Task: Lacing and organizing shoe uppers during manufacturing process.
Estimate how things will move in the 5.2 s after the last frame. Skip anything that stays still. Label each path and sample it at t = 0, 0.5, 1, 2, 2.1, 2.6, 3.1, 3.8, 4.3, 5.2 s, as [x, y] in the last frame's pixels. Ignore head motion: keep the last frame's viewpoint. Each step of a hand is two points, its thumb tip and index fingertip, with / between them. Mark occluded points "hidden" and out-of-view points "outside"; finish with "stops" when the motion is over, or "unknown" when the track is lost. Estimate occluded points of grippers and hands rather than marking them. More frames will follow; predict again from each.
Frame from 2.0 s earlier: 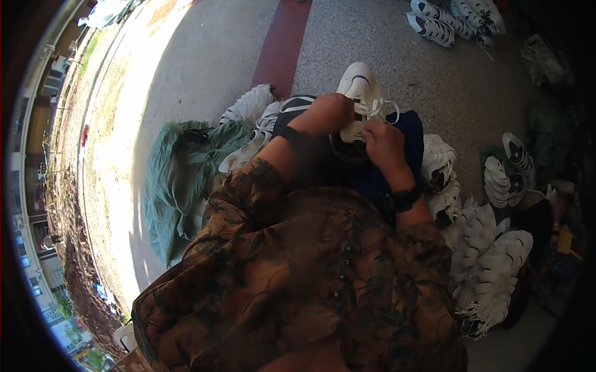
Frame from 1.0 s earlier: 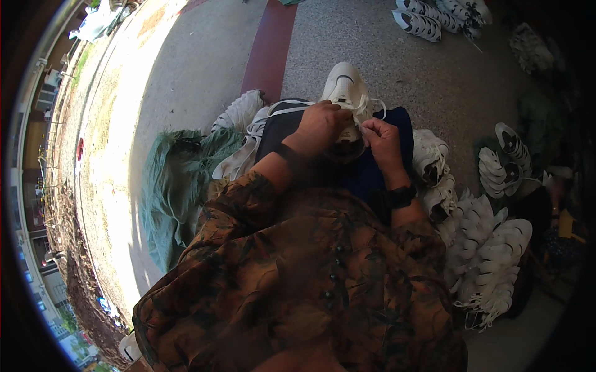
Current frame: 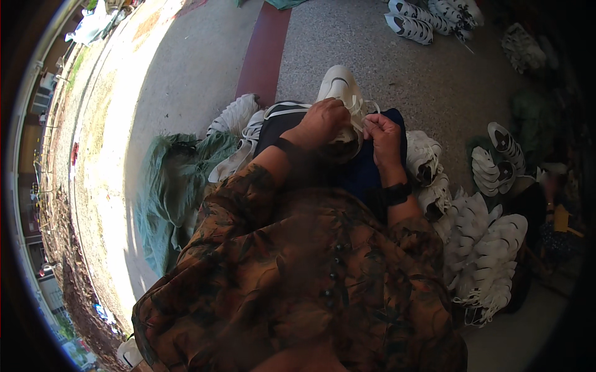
white shoelace: [358, 112] [357, 111] [341, 108] [341, 108] [341, 108] [339, 111] [341, 109] [346, 117] [342, 116] [343, 111]
left hand: [345, 126]/[343, 123] [342, 127]/[340, 123] [317, 106]/[321, 112] [330, 120]/[328, 120] [329, 120]/[327, 119] [326, 114]/[326, 112] [318, 94]/[322, 98] [315, 124]/[312, 114] [240, 137]/[237, 139] [320, 102]/[321, 104]
right hand: [365, 120]/[362, 120] [366, 119]/[363, 118] [348, 120]/[348, 123] [344, 122]/[344, 118] [343, 121]/[343, 118] [344, 125]/[345, 117] [345, 119]/[344, 120] [398, 138]/[403, 130] [383, 137]/[383, 135] [380, 106]/[379, 105]

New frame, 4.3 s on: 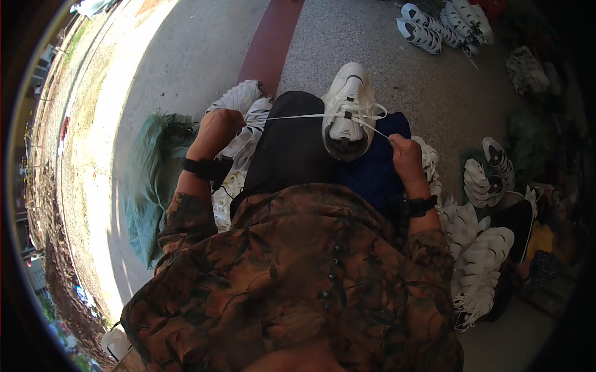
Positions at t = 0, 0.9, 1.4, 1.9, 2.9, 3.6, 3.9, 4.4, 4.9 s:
left hand: [245, 123]/[241, 124] [332, 97]/[332, 99] [336, 103]/[333, 101] [338, 104]/[336, 106] [334, 108]/[323, 97] [316, 115]/[312, 100] [341, 119]/[340, 106] [342, 114]/[337, 113] [342, 126]/[335, 112]
right hand: [390, 139]/[390, 137] [391, 109]/[390, 107] [384, 119]/[386, 127] [381, 132]/[385, 141] [382, 125]/[383, 122] [365, 133]/[374, 113] [370, 122]/[372, 108] [378, 122]/[378, 122] [366, 130]/[369, 118]

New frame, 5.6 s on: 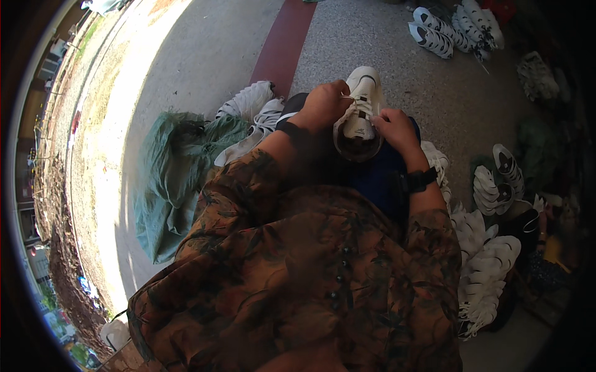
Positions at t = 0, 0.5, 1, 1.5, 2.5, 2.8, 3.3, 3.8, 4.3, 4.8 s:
left hand: [351, 105]/[346, 95] [351, 118]/[349, 105] [352, 116]/[348, 107] [311, 111]/[311, 109] [216, 151]/[213, 152] [284, 134]/[280, 137] [342, 115]/[338, 117] [344, 110]/[342, 112] [346, 112]/[342, 112] [345, 121]/[341, 119]
right hand: [374, 120]/[382, 125] [375, 118]/[377, 117] [382, 130]/[373, 123] [407, 143]/[408, 139] [470, 212]/[470, 214] [421, 170]/[421, 174] [383, 115]/[384, 120] [375, 117]/[382, 122] [378, 125]/[380, 124] [354, 119]/[355, 120]

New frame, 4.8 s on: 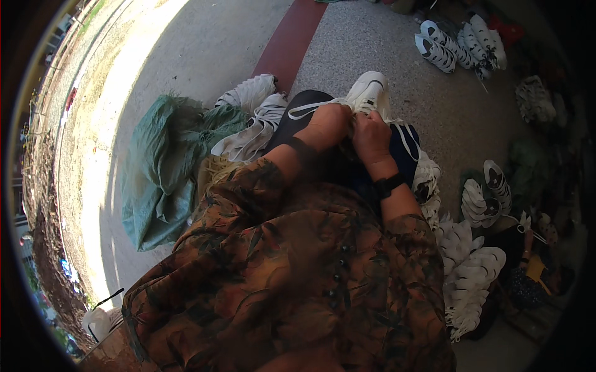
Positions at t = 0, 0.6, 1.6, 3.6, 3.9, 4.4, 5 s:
white shoelace: [367, 108] [378, 123] [364, 120] [369, 119] stops
left hand: [348, 122]/[345, 119] [366, 124]/[364, 123] [228, 130]/[224, 130] [347, 119]/[345, 122] [348, 121]/[345, 125] [344, 117]/[342, 121] [346, 121]/[342, 120]
right hand: [358, 121]/[360, 122] [389, 153]/[389, 153] [436, 184]/[437, 180] [382, 129]/[384, 128] [377, 128]/[383, 130] [378, 138]/[381, 138] [359, 132]/[356, 130]

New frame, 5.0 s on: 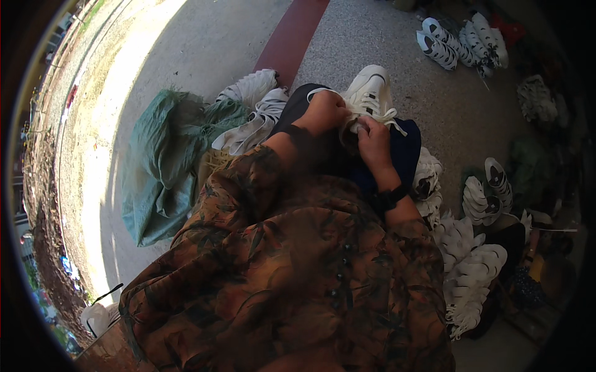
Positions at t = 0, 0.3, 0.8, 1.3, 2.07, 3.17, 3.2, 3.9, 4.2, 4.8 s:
white sneaker upper: [367, 104] [367, 104] [365, 102] [366, 103] [366, 104] [448, 133] [450, 133] [457, 112] [382, 106] hidden
white shoelace: [371, 110] [371, 110] [370, 108] [376, 112] [369, 114] hidden hidden [477, 133] [401, 103] hidden
white sneaker upper: hidden hidden hidden hidden hidden [378, 105] [377, 104] [310, 62] [305, 69] [365, 107]
left hand: [348, 115]/[343, 114] [351, 117]/[343, 116] [341, 120]/[340, 118] [367, 127]/[364, 124] [339, 127]/[332, 124] [357, 129]/[361, 122] [353, 123]/[357, 113] [212, 90]/[238, 63] [217, 95]/[239, 64] [336, 136]/[332, 119]
right hand: [361, 126]/[358, 123] [360, 128]/[355, 120] [351, 121]/[351, 121] [382, 136]/[384, 135] [356, 151]/[357, 150] [445, 149]/[452, 138] [449, 148]/[455, 138] [442, 108]/[449, 113] [371, 137]/[370, 135] [361, 144]/[358, 142]

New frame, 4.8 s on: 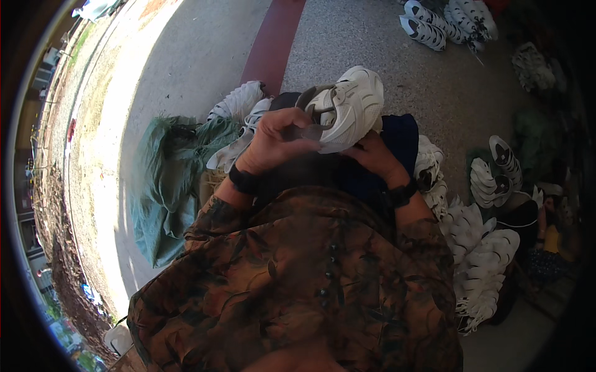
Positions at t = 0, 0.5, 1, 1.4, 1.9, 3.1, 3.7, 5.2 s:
white sneaker upper: [346, 109] [350, 106] [352, 100] [351, 105] [359, 107] [353, 118] stops
left hand: [313, 148]/[306, 131] [346, 171]/[345, 160] [351, 120]/[354, 101] [351, 124]/[352, 103] [357, 128]/[357, 113] [237, 238]/[234, 238] [227, 186]/[225, 182] [216, 191]/[215, 187]
right hand: [347, 148]/[343, 146] [366, 115]/[378, 106] [360, 123]/[368, 107] [362, 126]/[367, 107] [374, 127]/[379, 108] [407, 136]/[409, 125] [409, 135]/[411, 124] [399, 131]/[403, 119]

